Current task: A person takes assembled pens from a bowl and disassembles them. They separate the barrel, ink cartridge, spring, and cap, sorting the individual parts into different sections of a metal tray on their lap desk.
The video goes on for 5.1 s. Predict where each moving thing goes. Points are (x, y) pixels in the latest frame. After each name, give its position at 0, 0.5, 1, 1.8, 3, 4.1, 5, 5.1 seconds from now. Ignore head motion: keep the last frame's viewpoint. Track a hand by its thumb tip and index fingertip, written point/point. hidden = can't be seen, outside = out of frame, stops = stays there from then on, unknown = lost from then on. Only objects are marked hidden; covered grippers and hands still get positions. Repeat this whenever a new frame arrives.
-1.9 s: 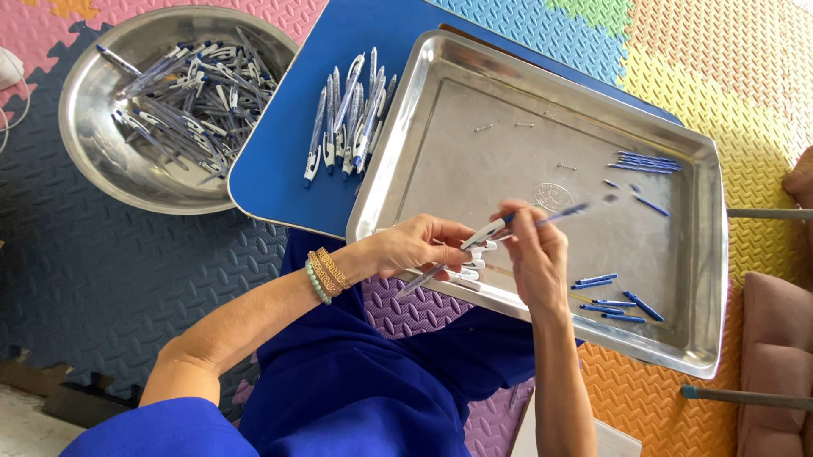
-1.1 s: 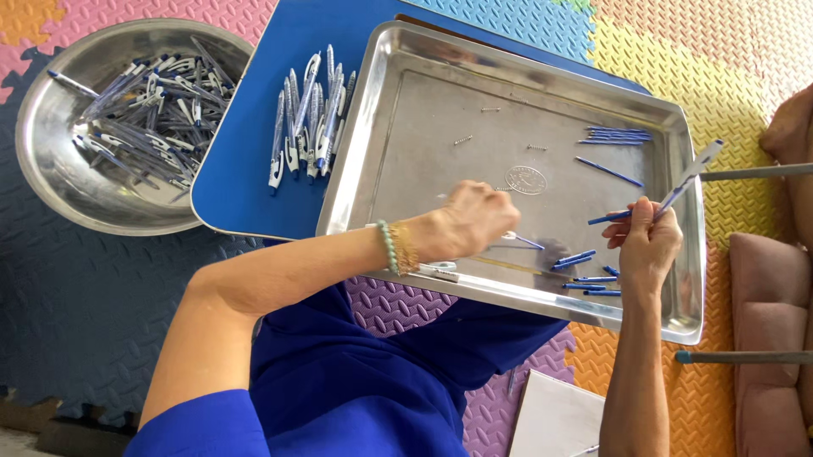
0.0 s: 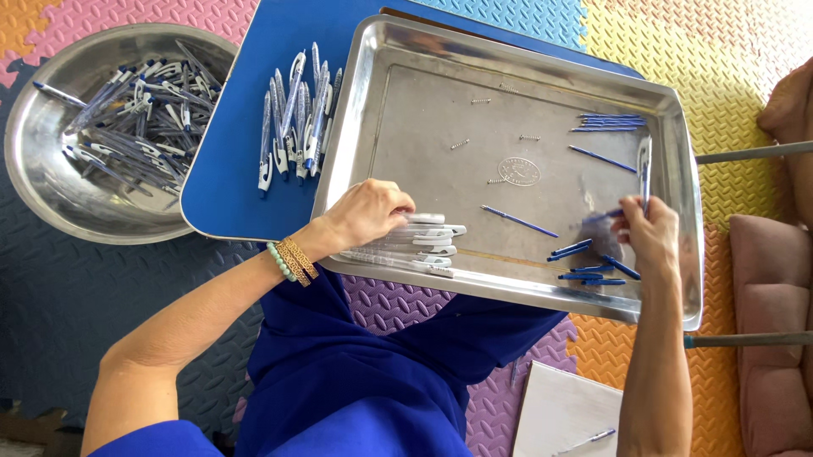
blue and white pen: (644, 178) (658, 176) (525, 197) (531, 202) (552, 117) (511, 142) (527, 196) (529, 197)
blue ink cartridge: (520, 221) (520, 221) (520, 221) (514, 203) (594, 165) (582, 158) stops
small metal spring: (494, 180) (494, 180) (491, 176) (483, 149) hidden hidden hidden hidden
clear pen with white clip: (266, 143) (266, 143) (266, 143) (266, 143) (266, 143) (267, 170) (272, 303) (272, 303)
clear pen with white clip: (278, 128) (278, 128) (278, 128) (278, 128) (278, 128) (270, 148) (258, 142) (258, 142)
left hand: (406, 221)/(410, 214) (443, 204)/(450, 200) (483, 199)/(478, 192) (456, 167)/(452, 165) (425, 85)/(440, 62) (260, 165)/(267, 157) (306, 282)/(298, 234) (290, 282)/(280, 264)
right hand: (624, 200)/(621, 205) (633, 196)/(609, 201) (527, 216)/(529, 207) (548, 214)/(549, 210) (546, 138)/(552, 131) (508, 163)/(508, 154) (528, 185)/(511, 201) (533, 184)/(514, 201)

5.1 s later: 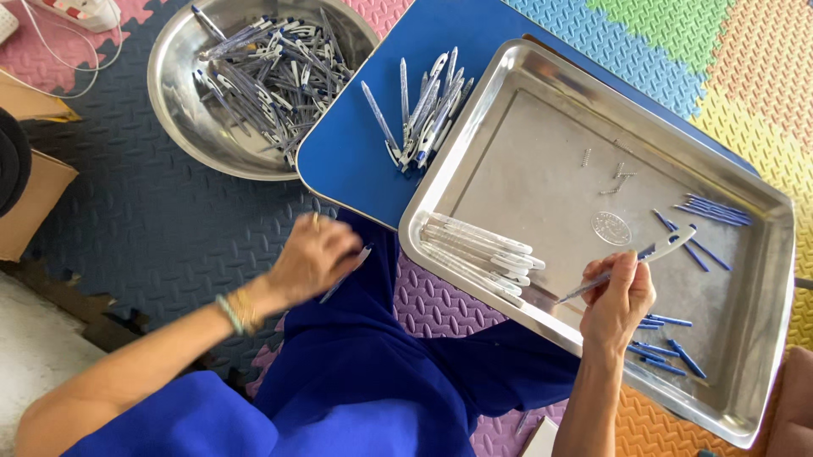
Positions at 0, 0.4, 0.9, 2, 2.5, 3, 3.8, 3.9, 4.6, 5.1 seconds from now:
blue and white pen: (625, 264) (619, 282) (592, 300) (542, 328) (609, 233) (749, 291) (695, 264) (738, 269) (724, 246) (769, 271)
clear pen with white clip: (344, 275) (352, 280) (465, 265) (483, 268) (499, 263) (502, 264) (548, 246) (543, 223) (611, 227) (573, 233)
blue pen plunger cap: hidden hidden (493, 205) (523, 216) (557, 248) (658, 288) hidden hidden hidden hidden
blue ink cartridge: hidden hidden hidden hidden hidden (587, 259) (642, 261) (658, 257) (661, 252) (692, 252)
left hand: (364, 263)/(359, 243) (354, 289)/(361, 271) (467, 272)/(490, 243) (498, 273)/(508, 248) (512, 274)/(534, 256) (513, 277)/(535, 259) (550, 258)/(577, 252) (541, 244)/(566, 241) (609, 244)/(604, 237) (571, 246)/(571, 243)
right hand: (634, 254)/(607, 263) (628, 274)/(610, 273) (537, 280)/(536, 278) (503, 265)/(515, 280) (563, 240)/(549, 237) (707, 286)/(690, 288) (663, 256)/(647, 259) (698, 262)/(682, 264) (685, 246)/(670, 249) (729, 258)/(720, 263)

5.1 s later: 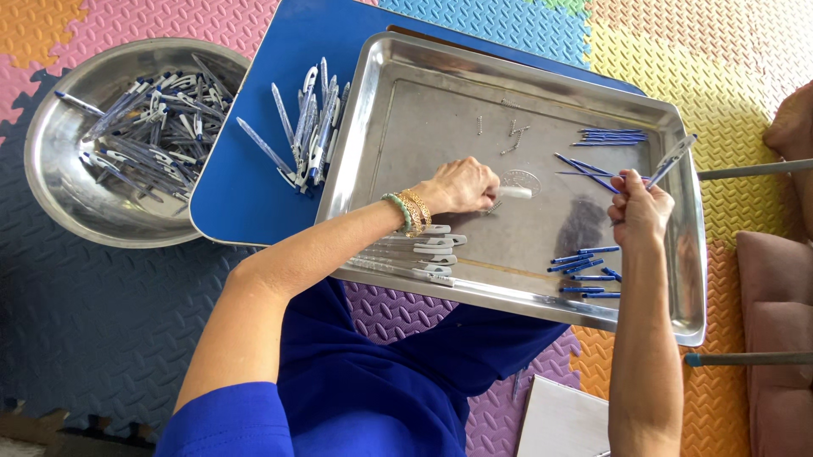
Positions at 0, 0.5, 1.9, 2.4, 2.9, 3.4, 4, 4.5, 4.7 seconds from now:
blue and white pen: (663, 169) (634, 173) (536, 160) (540, 162) (492, 171) (521, 195) (512, 202) (472, 278) (510, 254)
clear pen with white clip: (485, 190) (488, 168) (413, 218) (413, 218) (413, 218) hidden hidden hidden hidden
blue ink cartridge: (591, 174) (583, 188) stops
clear pen with white clip: (269, 154) (269, 154) (275, 152) (259, 184) (346, 202) (401, 206) (406, 215) (414, 224) (417, 223)
blue pen plunger cap: hidden hidden hidden hidden (358, 124) (418, 134) (431, 147) (439, 154) (445, 159)
left hand: (488, 203)/(488, 201) (504, 177)/(503, 172) (258, 158)/(281, 151) (250, 168)/(247, 180) (345, 212)/(365, 177) (401, 208)/(420, 193) (411, 219)/(431, 191) (423, 224)/(436, 196) (426, 224)/(439, 200)
right hand: (628, 168)/(622, 175) (608, 181)/(607, 178) (528, 174)/(531, 189) (528, 178)/(529, 172) (474, 183)/(447, 189) (494, 187)/(458, 196) (443, 192)/(453, 185) (426, 218)/(434, 228) (442, 213)/(450, 221)

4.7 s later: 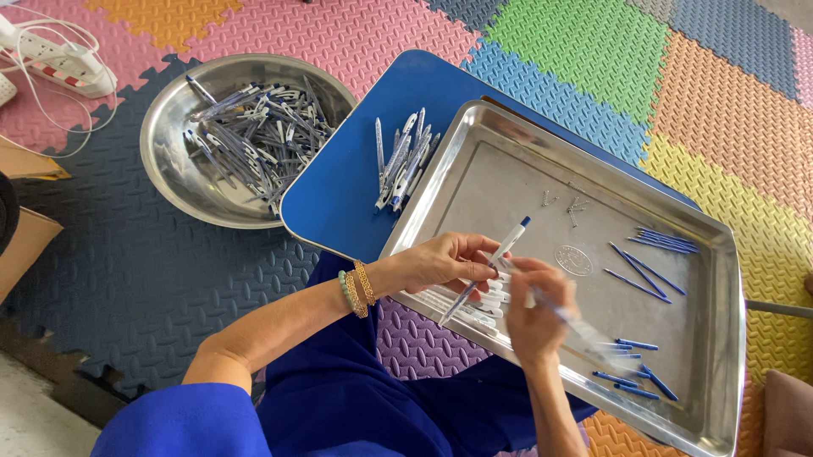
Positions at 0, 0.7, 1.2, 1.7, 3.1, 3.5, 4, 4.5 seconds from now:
blue and white pen: (572, 324) (655, 246) (695, 340) (647, 284) (727, 305) (629, 264) (688, 259) (526, 249)
clear pen with white clip: (484, 272) (481, 274) (508, 288) (535, 282) (574, 232) (483, 270) (468, 253) (464, 257)
blue pen plunger cap: (525, 222) (583, 262) (638, 343) hidden hidden hidden hidden hidden
blue ink cartridge: hidden (544, 266) (565, 293) (577, 289) (643, 289) (636, 283) hidden hidden
left hand: (494, 275)/(507, 257) (490, 282)/(515, 263) (501, 301)/(529, 290) (528, 293)/(551, 283) (570, 251)/(574, 237) (483, 278)/(484, 271) (479, 265)/(492, 255) (361, 162)/(379, 162)
right hand: (513, 269)/(520, 278) (623, 244)/(592, 259) (659, 341)/(648, 349) (611, 290)/(598, 281) (697, 304)/(684, 308) (624, 282)/(629, 283) (660, 269)/(636, 269) (525, 272)/(520, 263)

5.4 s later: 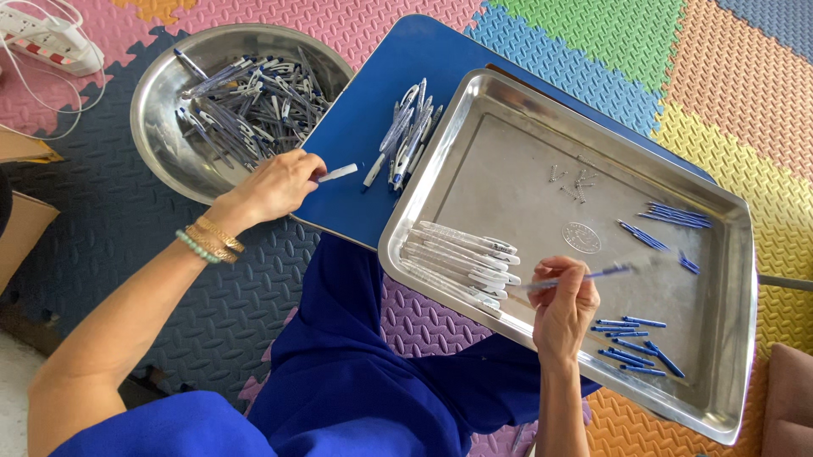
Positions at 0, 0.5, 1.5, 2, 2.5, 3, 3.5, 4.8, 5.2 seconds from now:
blue and white pen: (591, 275) (551, 273) (536, 294) (567, 239) (621, 229) (667, 306) (604, 235) (718, 276) (577, 291)
clear pen with white clip: (311, 182) (414, 249) (443, 268) (457, 278) (452, 298) (450, 298) (482, 280) (559, 199) (472, 237)
blue pen plunger cap: hidden (446, 197) (484, 218) (509, 239) (558, 251) hidden hidden hidden hidden
blue ink cartridge: hidden hidden hidden hidden (522, 262) (519, 270) (549, 262) (651, 259) (651, 259)
blue pen plunger cap: hidden hidden hidden hidden hidden hidden hidden (575, 284) (580, 308)
left hand: (316, 186)/(322, 174) (420, 250)/(436, 224) (461, 270)/(473, 247) (476, 283)/(502, 247) (467, 302)/(507, 260) (467, 302)/(508, 267) (501, 286)/(543, 258) (566, 210)/(574, 197) (509, 259)/(502, 241)
right hand: (581, 266)/(546, 266) (491, 264)/(494, 258) (468, 256)/(479, 258) (515, 245)/(506, 229) (592, 237)/(584, 241) (654, 321)/(654, 319) (566, 250)/(557, 253) (702, 264)/(700, 281) (581, 305)/(584, 298)

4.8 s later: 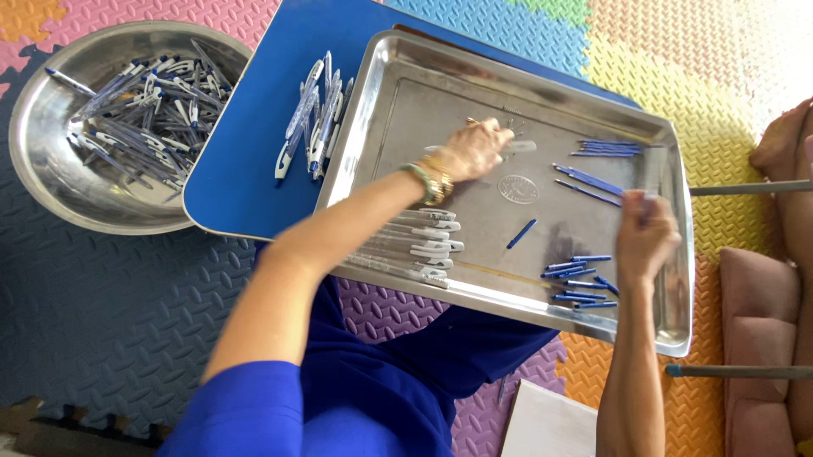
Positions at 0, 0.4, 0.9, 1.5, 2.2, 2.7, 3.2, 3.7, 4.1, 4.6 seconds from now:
blue and white pen: (648, 197) (521, 241) (547, 259) (553, 259) (557, 247) (515, 233) (516, 234) (510, 232) (524, 233) (503, 265)
clear pen with white clip: (489, 151) (405, 210) (401, 207) (402, 205) (402, 205) hidden hidden hidden hidden hidden
blue pen plunger cap: (521, 234) (529, 256) (559, 287) hidden hidden hidden hidden hidden hidden hidden
clear pen with white clip: (304, 99) (304, 99) (304, 99) (301, 93) (363, 172) (417, 234) (416, 235) (415, 239) (422, 242) (428, 240)
left hand: (499, 162)/(504, 147) (445, 224)/(439, 207) (424, 209)/(434, 188) (309, 109)/(300, 107) (362, 177)/(379, 172) (414, 238)/(441, 213) (418, 235)/(442, 219) (418, 243)/(442, 213) (427, 243)/(452, 214) (437, 240)/(452, 210)
right hand: (632, 189)/(633, 205) (526, 254)/(529, 246) (552, 273)/(553, 261) (546, 272)/(546, 261) (528, 226)/(507, 237) (460, 219)/(471, 218) (465, 218)/(474, 216) (457, 218)/(467, 218) (471, 219)/(481, 218) (450, 224)/(459, 233)

